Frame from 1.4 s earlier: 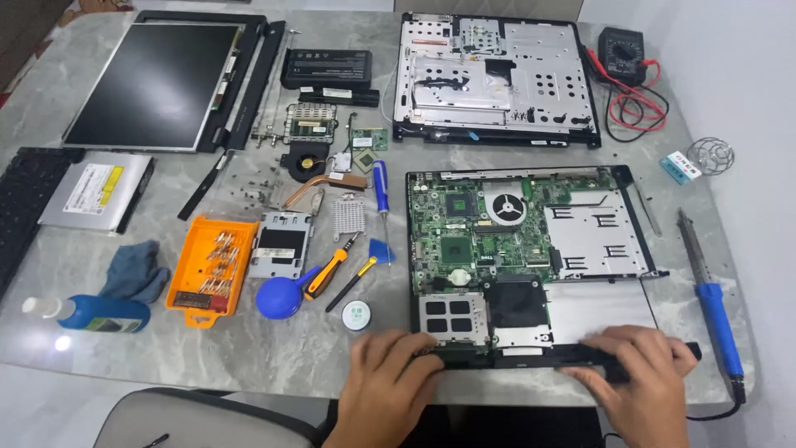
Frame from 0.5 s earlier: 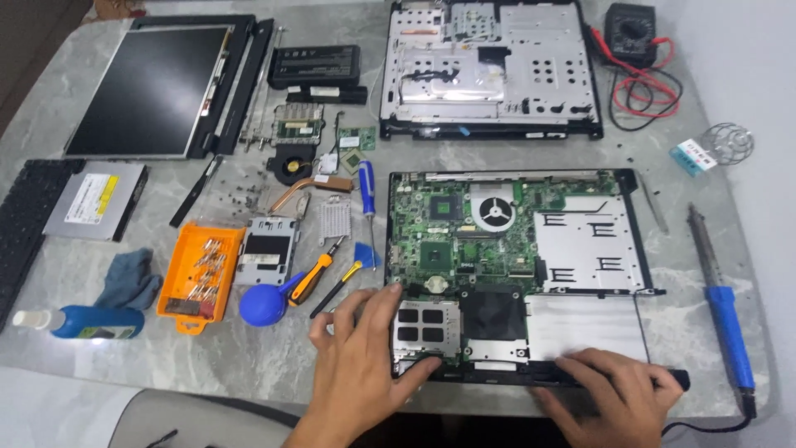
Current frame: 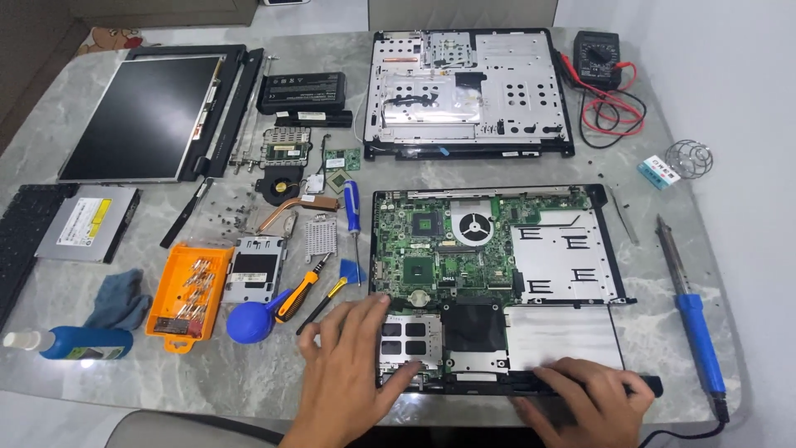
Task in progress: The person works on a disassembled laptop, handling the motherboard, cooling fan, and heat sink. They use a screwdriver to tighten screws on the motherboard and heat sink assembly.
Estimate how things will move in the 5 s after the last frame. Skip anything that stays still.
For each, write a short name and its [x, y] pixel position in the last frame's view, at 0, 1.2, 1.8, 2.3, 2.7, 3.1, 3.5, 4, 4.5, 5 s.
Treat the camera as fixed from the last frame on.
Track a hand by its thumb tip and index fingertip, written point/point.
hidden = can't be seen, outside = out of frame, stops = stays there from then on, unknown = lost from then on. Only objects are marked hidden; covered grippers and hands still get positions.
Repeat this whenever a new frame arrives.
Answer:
black cooling fan: [280, 187] [280, 187] [254, 157] [380, 109] [619, 258] [671, 398] [622, 405] [332, 390] [287, 366] [275, 382]
small round tin with white lid: [326, 337] [326, 337] [326, 337] [326, 337] [322, 317] [315, 317] stops
left hand: [417, 365]/[385, 301] [259, 342]/[254, 312] [253, 343]/[248, 308] [295, 357]/[308, 331] [316, 348]/[328, 324] [413, 394]/[376, 322] [396, 377]/[379, 324] [344, 392]/[326, 358] [288, 363]/[262, 334] [357, 340]/[326, 298]
right hand: [516, 388]/[538, 367] [277, 212]/[269, 177] [254, 149]/[263, 145] [392, 93]/[398, 84] [629, 269]/[632, 229] [674, 379]/[677, 362] [626, 386]/[621, 368] [521, 398]/[527, 365] [607, 374]/[616, 355] [589, 317]/[612, 274]

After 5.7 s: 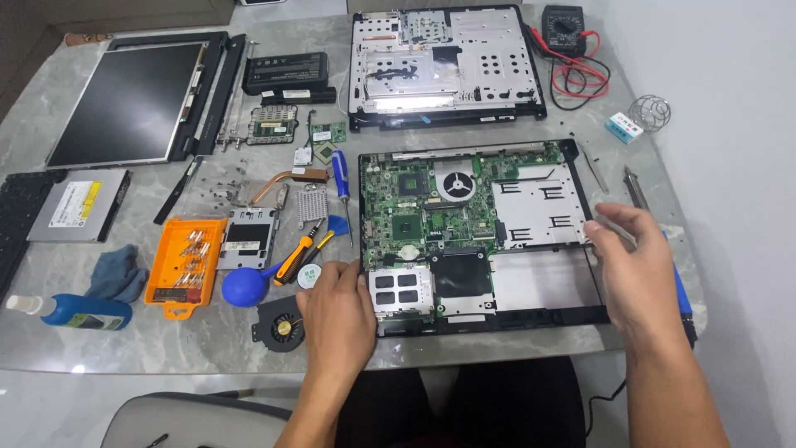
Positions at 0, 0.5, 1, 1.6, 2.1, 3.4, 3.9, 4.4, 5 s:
laptop base with green motherboard: [479, 238] [481, 227] [499, 218] [490, 213] [491, 223] [518, 248] [531, 256] [545, 267] [547, 269]
left hand: [359, 281]/[362, 262] [351, 297]/[344, 269] [347, 281]/[337, 243] [323, 272]/[320, 235] [331, 291]/[346, 250] [354, 344]/[367, 301] [357, 352]/[369, 316] [365, 355]/[381, 321] [368, 362]/[385, 328]
right hand: [594, 224]/[596, 209] [617, 226]/[643, 210] [650, 196]/[682, 165] [657, 174]/[654, 162] [662, 179]/[654, 172] [610, 283]/[609, 283] [441, 359]/[430, 362] [457, 358]/[441, 363] [390, 331]/[360, 384]

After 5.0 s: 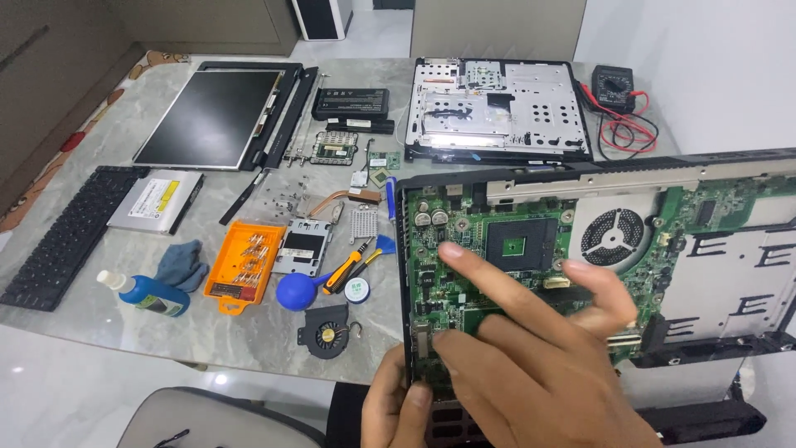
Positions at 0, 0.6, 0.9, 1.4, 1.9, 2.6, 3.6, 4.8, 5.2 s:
laptop base with green motherboard: [609, 309] [590, 309] [569, 300] [468, 271] [467, 274] [462, 277] [524, 277] [531, 268] [531, 268]
left hand: [424, 377]/[438, 347] [412, 358]/[429, 334] [399, 350]/[407, 322] [333, 316]/[334, 298] [331, 310]/[332, 282] [348, 312]/[330, 287] [462, 295]/[415, 258] [375, 342]/[364, 325] [357, 335]/[310, 286]
right hand: [487, 337]/[451, 384] [496, 300]/[479, 321] [544, 289]/[528, 306] [674, 264]/[681, 223] [642, 272]/[647, 231] [638, 281]/[647, 242] [595, 267]/[621, 246] [556, 279]/[590, 231] [517, 259]/[517, 248]

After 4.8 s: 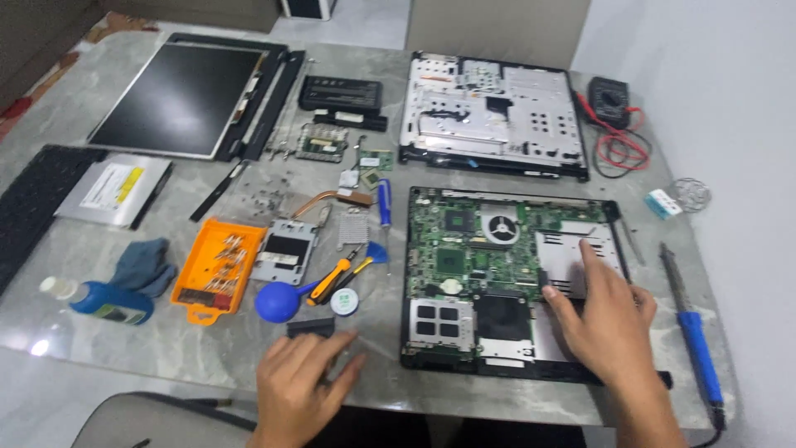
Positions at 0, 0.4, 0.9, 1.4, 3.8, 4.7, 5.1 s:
square green CPU chip: [371, 179] [371, 179] [371, 179] [371, 179] [420, 175] [472, 230] [497, 242]
left hand: [363, 356]/[352, 336] [341, 343]/[292, 291] [350, 357]/[327, 304] [337, 335]/[333, 307] [417, 179]/[431, 139] [463, 240]/[492, 195] [480, 249]/[508, 204]
right hand: [548, 291]/[583, 244] [513, 271]/[513, 259] [360, 245]/[353, 214] [347, 237]/[350, 209] [603, 368]/[606, 365] [567, 284]/[580, 251] [523, 275]/[541, 220]

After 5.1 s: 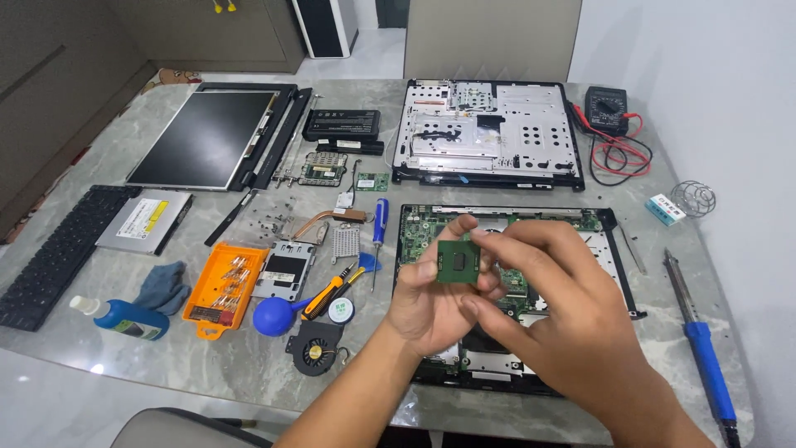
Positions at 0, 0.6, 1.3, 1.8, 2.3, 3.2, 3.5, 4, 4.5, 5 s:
square green CPU chip: [458, 261] [481, 252] [467, 216] [447, 233] [450, 237] [445, 233] [443, 234] hidden hidden hidden
left hand: [438, 268]/[472, 224] [444, 245]/[468, 225] [418, 222]/[422, 207] [423, 246]/[425, 227] [421, 251]/[434, 231] [439, 254]/[442, 231] [444, 261]/[444, 236] [471, 282]/[451, 236] [466, 263]/[440, 233] [466, 282]/[452, 253]
right hand: [472, 293]/[483, 239] [481, 275]/[483, 239] [471, 226]/[474, 203] [453, 245]/[452, 223] [452, 247]/[453, 224] [458, 244]/[456, 226] [460, 245]/[457, 232] [470, 219]/[462, 212] [400, 246]/[392, 240] [371, 221]/[381, 201]

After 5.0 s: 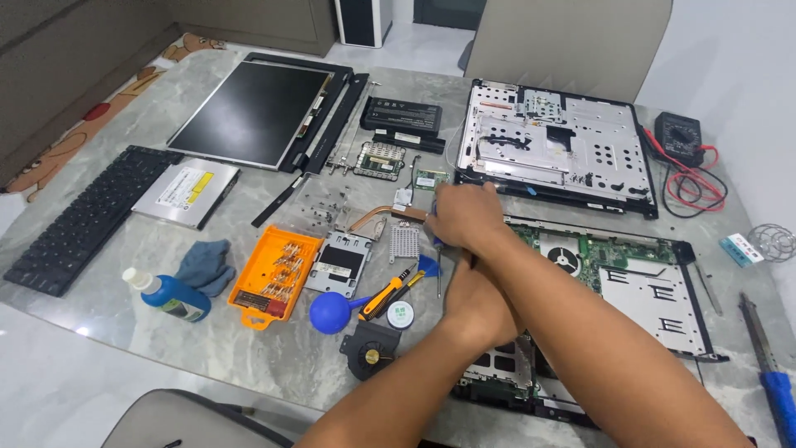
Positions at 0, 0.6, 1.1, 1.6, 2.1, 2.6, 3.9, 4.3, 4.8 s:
blue-handled screwdriver: [439, 243] [534, 180] [436, 248] stops
left hand: [531, 298]/[514, 265] [544, 296]/[518, 251] [535, 299]/[505, 275] [541, 299]/[523, 255] [547, 301]/[524, 257] [543, 299]/[526, 254] [530, 279]/[516, 286] [535, 291]/[522, 280] [533, 296]/[521, 256]
right hand: [432, 221]/[440, 200] [560, 151]/[568, 126] [430, 220]/[436, 200] [479, 209]/[477, 188] [713, 240]/[708, 228] [594, 207]/[588, 187] [459, 243]/[437, 245] [455, 242]/[436, 242] [398, 274]/[377, 279]

